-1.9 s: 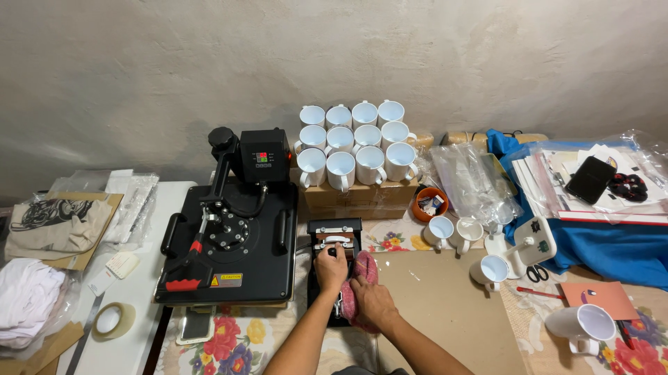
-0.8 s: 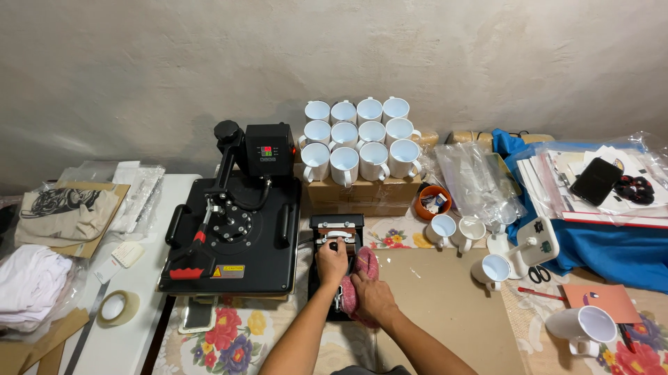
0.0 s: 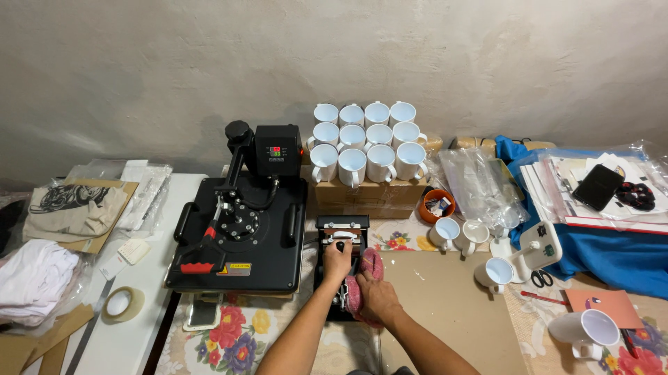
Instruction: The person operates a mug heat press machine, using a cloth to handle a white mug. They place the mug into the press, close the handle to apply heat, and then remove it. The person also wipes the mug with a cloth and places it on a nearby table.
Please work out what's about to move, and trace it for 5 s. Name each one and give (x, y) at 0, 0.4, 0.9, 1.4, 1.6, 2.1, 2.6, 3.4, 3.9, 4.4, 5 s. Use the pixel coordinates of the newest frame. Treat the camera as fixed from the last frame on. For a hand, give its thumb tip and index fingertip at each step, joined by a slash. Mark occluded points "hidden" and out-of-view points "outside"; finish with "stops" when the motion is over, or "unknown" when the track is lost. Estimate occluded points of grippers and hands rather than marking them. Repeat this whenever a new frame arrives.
pink plaid cloth: (365, 278) (365, 278) (365, 279) (382, 263) (362, 236) (347, 232) (351, 238) (395, 267) (429, 290) (456, 295) (455, 296)
white mug: (343, 235) (343, 235) (343, 235) (343, 235) (343, 235) hidden hidden (378, 245) (396, 264) stops
brown mug wrap sheet: hidden hidden hidden hidden hidden hidden hidden (369, 241) (383, 265) (383, 265) (385, 248)
left hand: (350, 239)/(350, 243) (349, 241)/(348, 248) (347, 312)/(346, 335) outside/(349, 365) outside/(351, 369) outside outside outside outside (402, 346)/(401, 343) (381, 259)/(378, 252)
right hand: (354, 315)/(359, 283) (356, 313)/(358, 282) (359, 311)/(354, 275) (383, 278)/(388, 247) (360, 252)/(363, 224) (342, 234)/(340, 229) (346, 252)/(349, 232) (395, 271)/(402, 257) (434, 296)/(437, 285) (456, 305)/(466, 287) (418, 302)/(427, 282)

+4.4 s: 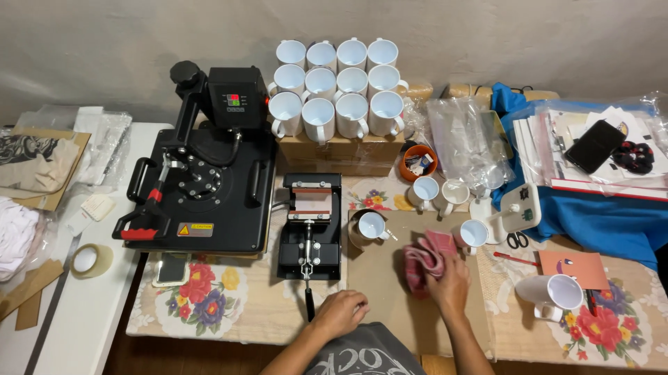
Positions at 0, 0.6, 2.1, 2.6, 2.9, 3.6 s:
pink plaid cloth: (428, 260) (428, 261) (406, 254) (403, 252) (404, 253) (377, 320)
white mug: (371, 226) (371, 228) (372, 229) (372, 229) (372, 232) (352, 270)
brown mug wrap sheet: (356, 228) (361, 210) (377, 185) stops
left hand: (367, 311)/(367, 307) (356, 221)/(354, 214) (358, 329)/(361, 332) (347, 339)/(349, 342) (348, 344)/(351, 348) (340, 368)/(341, 367)
right hand: (427, 270)/(440, 253) (390, 266)/(401, 246) (380, 256)/(388, 231) (379, 244)/(389, 234) (380, 245)/(386, 246) (372, 288)/(376, 285)

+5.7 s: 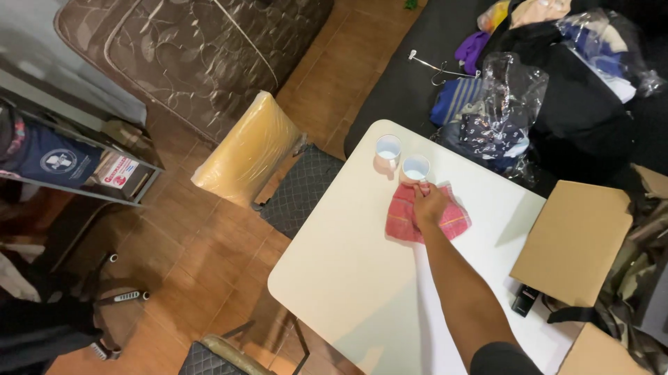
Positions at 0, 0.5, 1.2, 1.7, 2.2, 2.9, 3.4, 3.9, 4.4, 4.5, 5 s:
pink plaid cloth: (423, 215) (409, 240) outside outside outside outside outside outside outside outside outside
right hand: (411, 186)/(421, 187) (418, 220)/(435, 219) outside outside outside outside outside outside outside outside outside

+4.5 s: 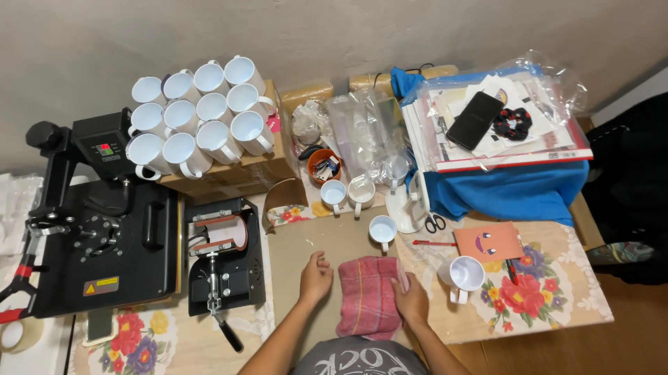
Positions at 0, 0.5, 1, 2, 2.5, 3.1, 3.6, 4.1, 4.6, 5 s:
white mug: (333, 194) (333, 195) (324, 218) (322, 307) (334, 293) (294, 261) (304, 269) (307, 267) (298, 276) (288, 283)
brown mug wrap sheet: (284, 195) (284, 195) (284, 195) (290, 193) (294, 207) (281, 274) (307, 291) (300, 279) (303, 278) (297, 286)
left hand: (331, 268)/(324, 253) (344, 212)/(340, 214) (329, 240)/(333, 242) (287, 206)/(274, 194) (273, 202)/(283, 198) (275, 245)/(292, 239) (275, 273)/(294, 249) (290, 309)/(293, 247) (294, 297)/(301, 259) (299, 312)/(304, 273)
right hand: (392, 279)/(399, 283) (373, 285)/(373, 280) (350, 270)/(352, 263) (334, 317)/(336, 320) (346, 312)/(350, 310) (315, 280)/(320, 279) (329, 282)/(334, 276) (336, 273)/(337, 277) (323, 287)/(324, 288) (301, 307)/(309, 297)

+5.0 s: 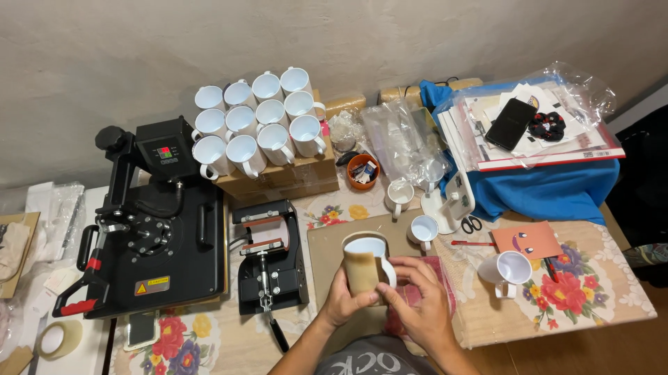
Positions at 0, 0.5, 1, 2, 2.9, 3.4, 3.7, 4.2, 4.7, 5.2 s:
white mug: (366, 264) (362, 266) (367, 269) (365, 287) (365, 285) (363, 293) (347, 299) (247, 347) (218, 347) (259, 303)
brown mug wrap sheet: (361, 274) (359, 281) (371, 290) (372, 308) (371, 303) (368, 310) (340, 325) outside outside (236, 330)
left hand: (376, 293)/(372, 259) (380, 299)/(380, 266) (391, 306)/(376, 263) (382, 318)/(379, 272) (385, 311)/(376, 269) (384, 320)/(377, 277) (362, 331)/(361, 293) outside/(248, 344) outside/(216, 339) (266, 334)/(259, 293)
right hand: (381, 286)/(386, 277) (384, 288)/(387, 278) (391, 287)/(397, 275) (395, 295)/(398, 278) (394, 308)/(397, 276) (388, 313)/(397, 293) (373, 316)/(385, 301) (284, 361)/(293, 346) (254, 362)/(262, 343) (281, 318)/(292, 310)

